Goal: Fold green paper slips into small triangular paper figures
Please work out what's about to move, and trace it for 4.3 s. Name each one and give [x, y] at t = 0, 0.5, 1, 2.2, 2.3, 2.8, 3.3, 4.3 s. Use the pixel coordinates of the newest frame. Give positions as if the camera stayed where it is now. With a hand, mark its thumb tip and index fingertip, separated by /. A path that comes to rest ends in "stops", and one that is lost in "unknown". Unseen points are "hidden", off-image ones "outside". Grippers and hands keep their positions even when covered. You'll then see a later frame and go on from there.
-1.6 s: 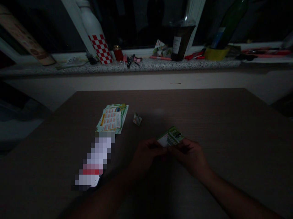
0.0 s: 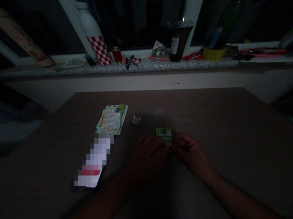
green printed paper slip: [164, 137] [168, 149] hidden [168, 141] [167, 140] [163, 140] [161, 141] [166, 151]
left hand: [166, 153]/[170, 152] [164, 150]/[165, 150] [166, 158]/[170, 157] [163, 150]/[167, 149] [164, 150]/[169, 150] [162, 150]/[163, 153] [170, 161]/[166, 164] [159, 163]/[162, 161]
right hand: [170, 146]/[177, 146] [174, 149]/[173, 145] [173, 156]/[170, 156] [175, 138]/[172, 135] [173, 138]/[172, 135] [172, 138]/[171, 135] [167, 145]/[165, 139] [172, 146]/[169, 147]

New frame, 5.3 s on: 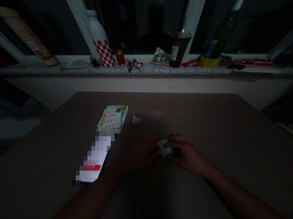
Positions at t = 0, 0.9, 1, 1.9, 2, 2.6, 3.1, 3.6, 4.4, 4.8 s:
left hand: [160, 152]/[161, 152] [160, 147]/[159, 148] [160, 146]/[159, 148] [160, 146]/[159, 147] [160, 146]/[159, 147] [160, 145]/[159, 146] [161, 149]/[159, 147] [157, 149]/[158, 146] stops

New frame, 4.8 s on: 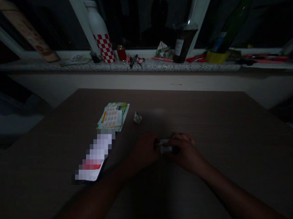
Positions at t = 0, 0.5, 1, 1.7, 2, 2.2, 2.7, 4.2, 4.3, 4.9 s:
left hand: [158, 148]/[159, 146] [159, 148]/[159, 145] [163, 153]/[160, 145] [161, 151]/[160, 145] [161, 151]/[161, 146] [160, 150]/[160, 145] [156, 150]/[160, 145] [160, 155]/[162, 149] [160, 155]/[162, 149] [162, 149]/[163, 149]
right hand: [167, 153]/[163, 147] [169, 156]/[162, 146] [169, 156]/[163, 147] [169, 156]/[163, 146] [169, 156]/[163, 146] [169, 156]/[162, 147] [169, 156]/[163, 146] [170, 158]/[164, 148] [170, 156]/[165, 149] [171, 154]/[169, 151]

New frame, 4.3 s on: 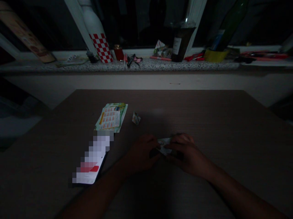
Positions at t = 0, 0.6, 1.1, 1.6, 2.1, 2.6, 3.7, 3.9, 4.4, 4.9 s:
green printed paper slip: [164, 147] [166, 145] [167, 147] [168, 150] stops
left hand: [159, 156]/[161, 150] [161, 150]/[162, 150] [165, 155]/[165, 156] [165, 156]/[164, 157] [162, 154]/[163, 156] [155, 150]/[156, 152] [163, 163]/[169, 150] [164, 163]/[167, 154] [162, 161]/[165, 155] [164, 163]/[170, 154]
right hand: [169, 157]/[164, 150] [170, 155]/[168, 152] [171, 155]/[169, 156] [173, 160]/[168, 162] [174, 161]/[171, 159] [178, 158]/[176, 157] [173, 150]/[167, 146] [173, 161]/[166, 153] stops

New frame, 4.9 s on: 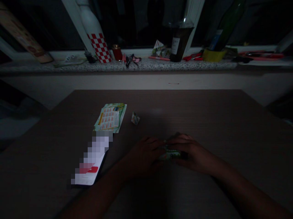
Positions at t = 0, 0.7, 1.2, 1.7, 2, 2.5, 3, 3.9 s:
left hand: [164, 163]/[170, 154] [164, 161]/[167, 155] [159, 162]/[164, 154] [158, 161]/[164, 154] [157, 161]/[164, 153] [157, 160]/[163, 153] [157, 151]/[161, 146] [165, 160]/[168, 145]
right hand: [173, 161]/[166, 151] [173, 152]/[166, 146] [172, 155]/[167, 154] [173, 156]/[165, 151] [173, 160]/[164, 149] [172, 158]/[163, 149] [172, 154]/[165, 148] [170, 153]/[166, 140]

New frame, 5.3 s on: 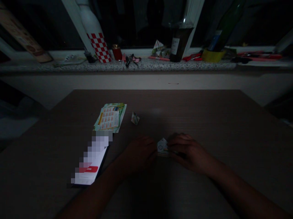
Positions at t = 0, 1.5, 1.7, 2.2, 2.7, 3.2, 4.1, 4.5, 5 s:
left hand: [156, 152]/[157, 153] [159, 146]/[157, 147] [159, 146]/[157, 147] [159, 146]/[157, 146] [159, 146]/[157, 146] [159, 147]/[157, 147] [167, 149]/[158, 145] [162, 149]/[156, 146] [150, 147]/[146, 147]
right hand: [171, 156]/[166, 153] [169, 149]/[168, 150] [169, 148]/[168, 149] [167, 150]/[166, 147] [165, 149]/[167, 147] [167, 149]/[166, 146] [170, 150]/[167, 147] stops

